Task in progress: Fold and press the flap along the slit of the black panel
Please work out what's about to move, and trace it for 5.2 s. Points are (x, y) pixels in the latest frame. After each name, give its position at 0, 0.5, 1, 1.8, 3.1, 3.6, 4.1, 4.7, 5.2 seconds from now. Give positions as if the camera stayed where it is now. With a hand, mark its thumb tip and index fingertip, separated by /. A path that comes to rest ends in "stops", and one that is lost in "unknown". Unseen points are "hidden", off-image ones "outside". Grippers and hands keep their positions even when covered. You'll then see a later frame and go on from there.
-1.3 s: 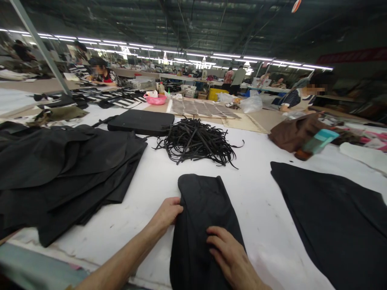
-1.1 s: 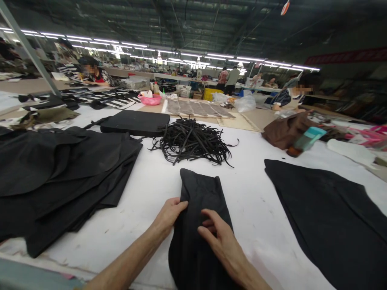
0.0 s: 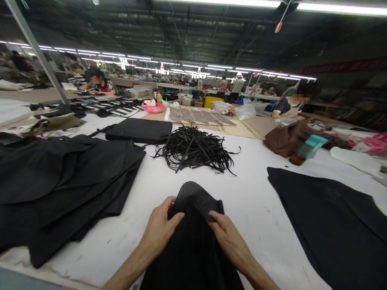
black fabric panel with slit: (192, 250) (196, 251) (199, 238) (197, 254) (197, 275) (197, 275) (197, 275) (193, 276) (193, 276)
left hand: (183, 213)/(182, 203) (192, 201)/(196, 203) (143, 196)/(145, 194) (157, 200)/(160, 190) outside/(185, 280) outside/(176, 289) (151, 286)/(171, 263) (183, 206)/(182, 211) (184, 208)/(180, 213)
right hand: (206, 217)/(208, 229) (204, 207)/(200, 209) (256, 196)/(256, 205) (248, 207)/(249, 212) outside unknown

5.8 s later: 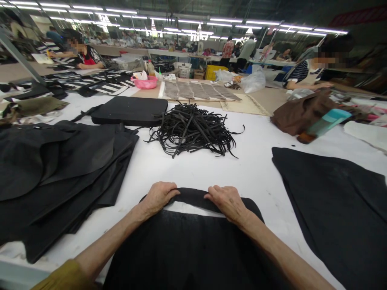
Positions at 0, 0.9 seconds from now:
black fabric panel with slit: (189, 250) (196, 249)
left hand: (179, 192)/(176, 196) (175, 183)/(171, 190)
right hand: (206, 195)/(212, 197) (244, 205)/(243, 207)

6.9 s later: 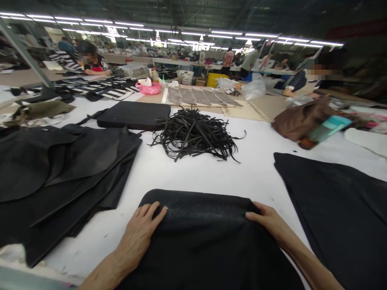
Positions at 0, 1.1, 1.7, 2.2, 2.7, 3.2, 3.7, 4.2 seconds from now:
thin black strip: hidden hidden hidden (207, 182) (209, 218) (203, 228) (199, 219) (201, 218)
right hand: (246, 211)/(240, 207) (261, 197)/(259, 203) (228, 158)/(228, 158) (223, 191)/(222, 197) (239, 219)/(243, 229) (249, 234)/(248, 239) (246, 224)/(246, 232) (244, 222)/(247, 232)

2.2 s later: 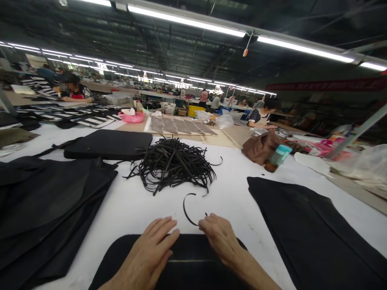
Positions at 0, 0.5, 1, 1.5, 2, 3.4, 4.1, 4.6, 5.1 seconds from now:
thin black strip: (188, 217) (191, 266) (192, 276) (184, 264) (183, 260) (176, 264) (184, 259) (188, 260) (189, 260)
left hand: (165, 249)/(181, 235) (158, 270)/(157, 283) (143, 280)/outside (138, 266)/(131, 278) (138, 264)/(130, 277) (130, 266)/(129, 275) (128, 270)/(140, 261) outside/(167, 269) outside/(166, 269)
right hand: (203, 226)/(203, 234) (220, 260)/(225, 274) (233, 279)/(233, 287) (230, 265)/(231, 277) (228, 263)/(233, 277) (228, 264)/(233, 279) (229, 264)/(233, 277) stops

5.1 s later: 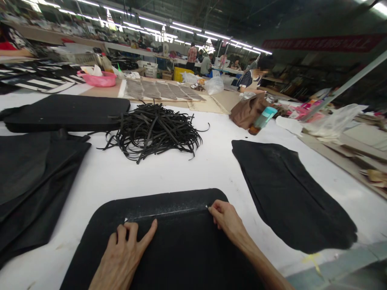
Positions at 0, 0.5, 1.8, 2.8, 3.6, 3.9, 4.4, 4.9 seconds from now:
thin black strip: hidden hidden hidden (137, 196) (164, 210) stops
left hand: (123, 245)/(154, 221) (124, 245)/(154, 221) (124, 219)/(139, 215) (159, 208)/(161, 212) (121, 213)/(119, 220) (116, 217)/(119, 221) stops
right hand: (211, 208)/(213, 216) (218, 209)/(216, 208) (181, 202)/(179, 206) (163, 204)/(158, 204) (204, 202)/(208, 207) stops

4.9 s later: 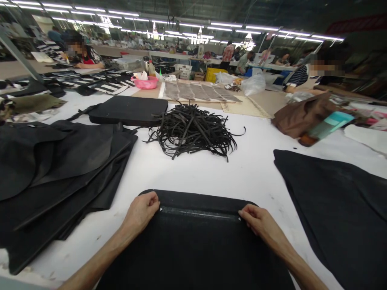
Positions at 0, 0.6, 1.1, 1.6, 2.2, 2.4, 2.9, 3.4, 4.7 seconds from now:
black fabric panel with slit: (197, 246) (197, 246) (197, 246) (197, 246) (197, 246) (197, 246) (197, 246) (196, 243) (199, 256)
left hand: (157, 203)/(156, 208) (158, 211)/(168, 208) (157, 218)/(181, 205) (145, 217)/(166, 203) (176, 219)/(193, 207) (174, 219)/(194, 206) (128, 214)/(145, 203) (199, 255)/(209, 238) (214, 230)/(218, 233)
right hand: (240, 211)/(244, 220) (243, 214)/(244, 220) (243, 214)/(245, 221) (247, 213)/(250, 218) (213, 226)/(201, 209) (215, 226)/(204, 209) (256, 228)/(243, 221) (201, 200)/(200, 195) (240, 195)/(232, 187)

